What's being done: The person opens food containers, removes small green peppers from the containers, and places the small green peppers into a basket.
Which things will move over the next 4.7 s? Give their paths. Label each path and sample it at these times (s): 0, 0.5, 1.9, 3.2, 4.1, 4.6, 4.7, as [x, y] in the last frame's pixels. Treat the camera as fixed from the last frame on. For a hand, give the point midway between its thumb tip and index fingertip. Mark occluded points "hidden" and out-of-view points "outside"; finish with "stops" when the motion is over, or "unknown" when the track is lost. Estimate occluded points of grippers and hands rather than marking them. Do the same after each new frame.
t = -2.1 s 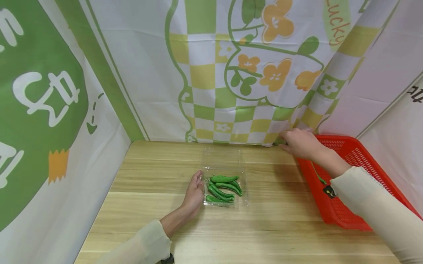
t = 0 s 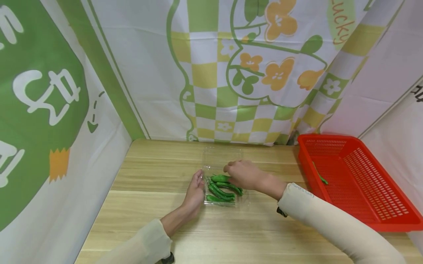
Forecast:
thick green pepper: [223, 179] [220, 178] [218, 178] [222, 172] [231, 164] [243, 156] [246, 154]
right hand: [221, 175] [218, 178] [221, 179] [222, 175] [230, 168] [241, 162] [244, 160]

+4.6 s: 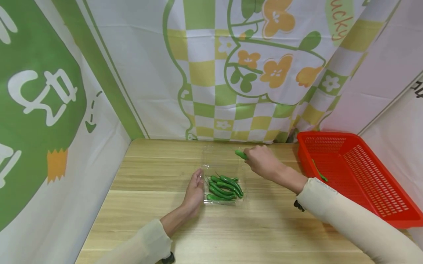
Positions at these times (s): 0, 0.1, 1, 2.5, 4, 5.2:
thick green pepper: [242, 155] [245, 153] [272, 140] [319, 135] [322, 158] hidden
right hand: [240, 160] [243, 159] [270, 146] [313, 142] [318, 162] unknown

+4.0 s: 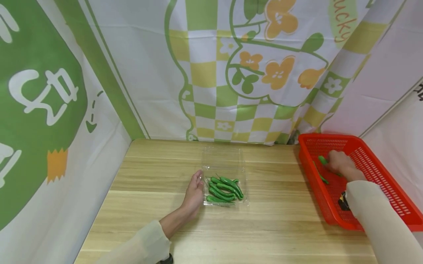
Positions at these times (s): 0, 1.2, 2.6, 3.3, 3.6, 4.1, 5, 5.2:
thick green pepper: [324, 161] hidden [323, 172] stops

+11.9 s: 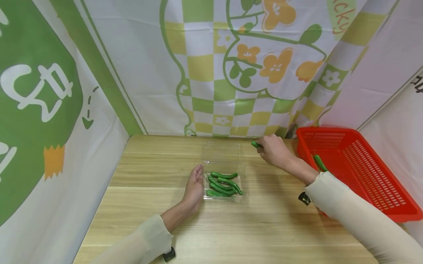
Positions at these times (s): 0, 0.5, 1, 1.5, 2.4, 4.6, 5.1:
slender dark green pepper: [258, 145] [274, 139] [291, 130] [311, 126] [327, 129] hidden hidden
right hand: [254, 150] [269, 144] [285, 136] [305, 132] [323, 135] unknown

